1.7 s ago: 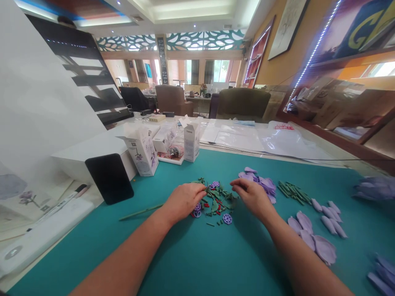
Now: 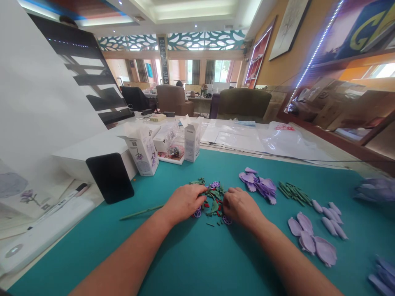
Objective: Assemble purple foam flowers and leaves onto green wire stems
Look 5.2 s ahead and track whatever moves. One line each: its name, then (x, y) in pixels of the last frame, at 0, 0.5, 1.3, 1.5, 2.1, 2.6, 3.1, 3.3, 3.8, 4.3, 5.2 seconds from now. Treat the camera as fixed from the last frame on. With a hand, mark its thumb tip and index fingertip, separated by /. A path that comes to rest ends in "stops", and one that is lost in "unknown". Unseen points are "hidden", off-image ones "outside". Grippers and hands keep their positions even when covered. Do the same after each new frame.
long green flower stem: (173, 203) (174, 203) (179, 203) (179, 203) (179, 203) (179, 203) (178, 204) (180, 204) (190, 198) (202, 202) (206, 212)
left hand: (205, 196)/(209, 194) (208, 196)/(209, 196) (211, 197)/(208, 202) (210, 198)/(208, 203) (211, 199)/(207, 205) (210, 200)/(207, 204) (211, 200)/(208, 205) (211, 199)/(210, 204) (206, 193)/(209, 196) (212, 194)/(213, 200) (221, 199)/(221, 205)
right hand: (228, 203)/(227, 208) (227, 197)/(221, 197) (221, 192)/(215, 196) (221, 191)/(215, 197) (220, 192)/(216, 198) (220, 192)/(215, 199) (219, 194)/(217, 201) (220, 194)/(217, 201) (240, 179)/(236, 179) (247, 171)/(247, 172) (224, 183)/(223, 189)

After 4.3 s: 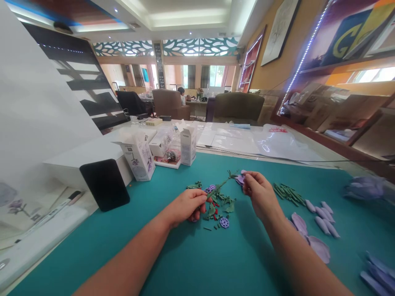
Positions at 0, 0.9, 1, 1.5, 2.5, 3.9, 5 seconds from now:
long green flower stem: (199, 206) (203, 216) (203, 217) (205, 217) (199, 212) (196, 209) (184, 199)
left hand: (208, 198)/(209, 204) (217, 203)/(217, 208) (218, 203)/(217, 209) (217, 207)/(217, 211) (209, 194)/(211, 189) (205, 192)/(208, 188) (192, 183)/(197, 178)
right hand: (242, 174)/(242, 175) (220, 186)/(219, 193) (219, 186)/(218, 193) (218, 188)/(217, 193) (226, 183)/(222, 187) (228, 193)/(221, 194) (218, 204)/(209, 203)

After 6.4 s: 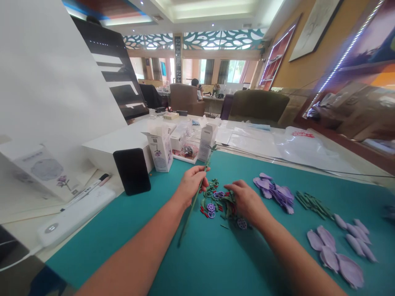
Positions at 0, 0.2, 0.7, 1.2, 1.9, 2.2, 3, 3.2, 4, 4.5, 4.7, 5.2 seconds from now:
long green flower stem: (198, 190) (203, 192) (210, 198) (211, 203) (215, 210) (214, 212) (215, 212) (215, 212) (216, 210) (216, 211) stops
left hand: (206, 175)/(210, 170) (211, 177)/(215, 173) (220, 182)/(223, 179) (221, 188)/(224, 185) (225, 195)/(227, 188) (226, 196)/(228, 189) stops
right hand: (237, 194)/(223, 188) (253, 189)/(239, 185) (236, 197)/(229, 196) (237, 198)/(235, 203) (238, 195)/(235, 196) (234, 191)/(232, 192) (232, 191)/(231, 194) (232, 191)/(231, 194) (232, 190)/(233, 192) (231, 191)/(233, 193) stops

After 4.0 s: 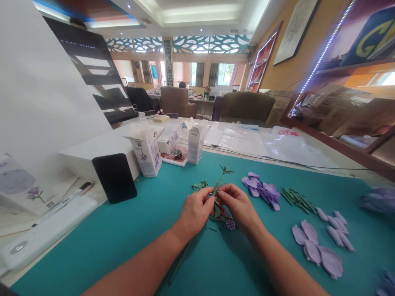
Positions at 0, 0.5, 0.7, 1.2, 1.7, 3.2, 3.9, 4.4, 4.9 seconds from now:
long green flower stem: (202, 214) (203, 214) (203, 214) (205, 217) (203, 215) (197, 208) (199, 210) (200, 210) (200, 206)
left hand: (213, 198)/(217, 191) (213, 197)/(217, 190) (212, 198)/(216, 190) (214, 200)/(218, 190) (212, 197)/(218, 187) (207, 189)/(208, 182) (211, 192)/(212, 186) (211, 194)/(214, 188) (207, 193)/(213, 193)
right hand: (218, 192)/(220, 194) (217, 192)/(220, 195) (217, 193)/(220, 195) (218, 195)/(221, 197) (219, 192)/(220, 191) (234, 191)/(231, 192) (227, 201)/(223, 203) (221, 193)/(219, 192) (217, 195)/(218, 195)

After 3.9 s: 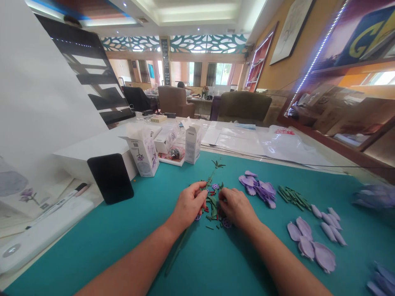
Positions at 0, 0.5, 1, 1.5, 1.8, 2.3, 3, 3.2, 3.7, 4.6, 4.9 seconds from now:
long green flower stem: (196, 209) (196, 209) (196, 205) (198, 195) (198, 195) (200, 194) (200, 194) (200, 194) (199, 195) (202, 193) (203, 193)
left hand: (207, 191)/(209, 185) (208, 193)/(211, 187) (204, 193)/(210, 192) (202, 194)/(209, 189) (204, 195)/(211, 189) (206, 195)/(212, 188) (210, 196)/(211, 193) (210, 195)/(211, 194) (210, 195)/(211, 193) stops
right hand: (223, 200)/(220, 202) (217, 192)/(215, 191) (213, 194)/(214, 194) (212, 195)/(213, 196) (213, 195)/(214, 197) (213, 193)/(214, 196) (213, 194)/(214, 197) (213, 194)/(214, 197) (213, 193)/(215, 197) stops

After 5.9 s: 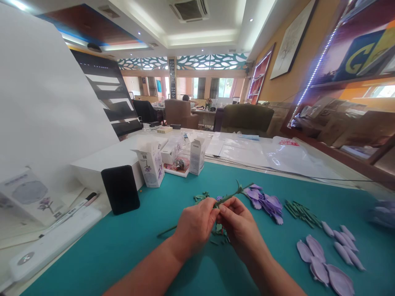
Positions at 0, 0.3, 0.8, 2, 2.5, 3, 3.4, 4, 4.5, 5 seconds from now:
small green leaf piece: hidden hidden hidden hidden hidden (224, 221) (223, 206) stops
left hand: (216, 209)/(217, 213) (216, 209)/(218, 206) (217, 211)/(217, 211) (214, 205)/(212, 208) (214, 206)/(213, 208) (214, 206)/(213, 206) (214, 206)/(216, 203) (213, 206)/(218, 202) stops
right hand: (220, 206)/(225, 209) (221, 206)/(224, 206) (221, 208)/(222, 204) (233, 225)/(227, 229) (230, 229)/(227, 233) (230, 222)/(228, 221) (223, 204)/(222, 207) (223, 203)/(224, 208) stops

